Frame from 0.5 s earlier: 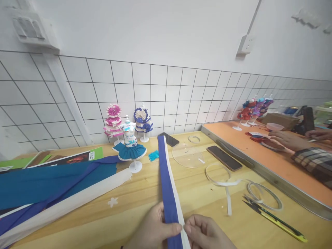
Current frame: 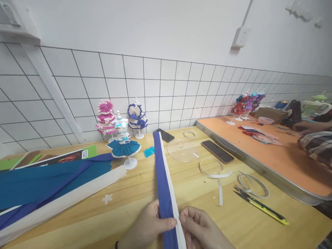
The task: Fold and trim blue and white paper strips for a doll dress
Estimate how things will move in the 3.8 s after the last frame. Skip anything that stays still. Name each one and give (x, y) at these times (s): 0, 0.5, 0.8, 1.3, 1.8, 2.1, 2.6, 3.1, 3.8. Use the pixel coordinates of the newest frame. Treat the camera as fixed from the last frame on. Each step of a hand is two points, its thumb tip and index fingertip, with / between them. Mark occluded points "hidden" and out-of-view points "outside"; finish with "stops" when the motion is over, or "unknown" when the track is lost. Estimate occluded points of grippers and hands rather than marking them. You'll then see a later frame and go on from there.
yellow and black thread snips: (257, 203) (257, 203) (257, 203) (250, 198) (248, 198) (252, 196) (250, 192) (263, 200) (264, 203)
thin roll of white tape: (253, 185) (253, 185) (253, 185) (253, 185) (236, 188) (240, 190) (242, 189) (246, 188) (245, 188)
left hand: (179, 222)/(175, 210) (181, 225)/(179, 214) (183, 231)/(183, 216) (181, 225)/(185, 211) (182, 225)/(184, 210) (175, 214)/(172, 220) (226, 202)/(224, 198) (232, 188)/(234, 189) (231, 191)/(233, 193)
right hand: (180, 213)/(182, 226) (179, 209)/(180, 223) (185, 207)/(187, 229) (262, 210)/(252, 204) (256, 200)/(247, 196) (250, 202)/(246, 195) (256, 202)/(249, 195) (270, 207)/(261, 200) (255, 204)/(254, 207)

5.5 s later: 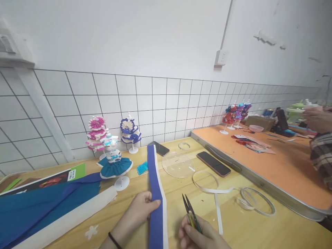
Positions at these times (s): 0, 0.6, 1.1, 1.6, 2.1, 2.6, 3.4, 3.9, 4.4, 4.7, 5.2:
blue and white paper strip: (157, 190) (153, 183) (155, 175) (151, 173) (147, 172) (153, 175) (155, 177) (149, 174) (138, 175) (139, 176) (141, 173)
yellow and black thread snips: (191, 214) (176, 196) (178, 186) (177, 190) (173, 218) (172, 225) (171, 225) (171, 234) (175, 205) (178, 196) (175, 198)
left hand: (164, 200)/(155, 205) (155, 181)/(154, 179) (167, 194)/(167, 194) (167, 196)/(168, 200) (163, 203)/(159, 200) (168, 214)/(165, 207) (168, 216)/(167, 209) (166, 206)/(164, 198) (155, 186)/(151, 186) (157, 189)/(153, 188) (162, 194)/(157, 189)
right hand: (184, 218)/(181, 227) (161, 211)/(178, 209) (166, 200)/(178, 198) (166, 203)/(175, 205) (173, 210)/(178, 232) (171, 219)/(178, 241) (168, 221)/(181, 238) (171, 230)/(180, 245) (171, 197)/(172, 215) (174, 186)/(173, 201) (171, 190)/(171, 206)

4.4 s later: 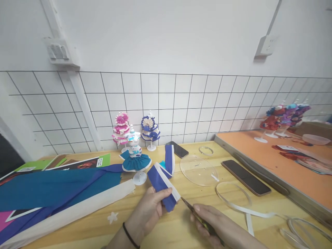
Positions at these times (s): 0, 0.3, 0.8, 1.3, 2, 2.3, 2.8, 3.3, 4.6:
blue and white paper strip: (158, 174) (159, 175) (161, 171) (163, 172) (168, 173) (168, 174) (164, 175) (162, 176) (163, 178)
yellow and black thread snips: (197, 215) (200, 206) (197, 207) (192, 207) (202, 198) (204, 197) (203, 201) (208, 193) (201, 202)
left hand: (175, 188)/(171, 188) (178, 192)/(173, 190) (182, 199)/(176, 191) (182, 200)/(174, 190) (190, 208)/(181, 195) (190, 209)/(181, 196) (188, 205)/(179, 195) (184, 203)/(177, 195) (183, 203)/(177, 196)
right hand: (193, 204)/(193, 224) (196, 193)/(193, 209) (193, 197)/(191, 214) (191, 201)/(197, 222) (190, 206)/(194, 206) (191, 207)/(197, 206) (204, 210)/(206, 211) (204, 203)/(206, 201) (203, 207)/(201, 211)

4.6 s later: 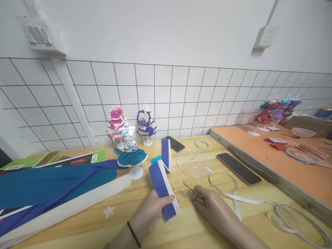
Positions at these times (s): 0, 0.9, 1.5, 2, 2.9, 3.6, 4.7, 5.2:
blue and white paper strip: (158, 172) (164, 179) (166, 171) (159, 170) stops
yellow and black thread snips: (196, 194) (201, 187) (194, 199) (193, 197) (191, 216) (189, 209) (187, 205) (186, 203)
left hand: (178, 196)/(173, 189) (182, 204)/(178, 194) (181, 189)/(175, 183) (179, 188)/(177, 187) (181, 197)/(178, 195) (182, 196)/(179, 195) (182, 197)/(178, 192) (181, 195)/(176, 187)
right hand: (197, 198)/(195, 202) (192, 189)/(194, 194) (181, 210)/(181, 195) (187, 195)/(181, 202) (187, 199)/(182, 217) (187, 199)/(186, 217) stops

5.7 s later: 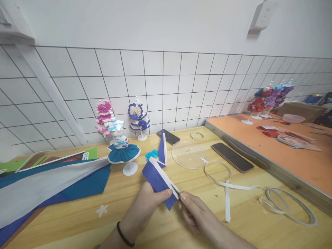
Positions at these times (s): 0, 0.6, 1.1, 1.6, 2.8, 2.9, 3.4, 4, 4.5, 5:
blue and white paper strip: (153, 169) (154, 170) (154, 170) (153, 171) (156, 174) (156, 174) (156, 174) (160, 175) stops
left hand: (174, 189)/(170, 183) (178, 193)/(173, 185) (178, 193)/(172, 182) (176, 190)/(170, 181) (175, 190)/(168, 178) (176, 191)/(169, 178) (170, 186)/(167, 174) (177, 190)/(173, 179) (176, 191)/(172, 180) (176, 190)/(170, 177)
right hand: (181, 191)/(181, 209) (180, 192)/(183, 213) (181, 192)/(183, 212) (180, 193)/(186, 213) (180, 193)/(186, 214) (180, 194)/(187, 214) (179, 194)/(185, 214) (180, 192)/(179, 209) stops

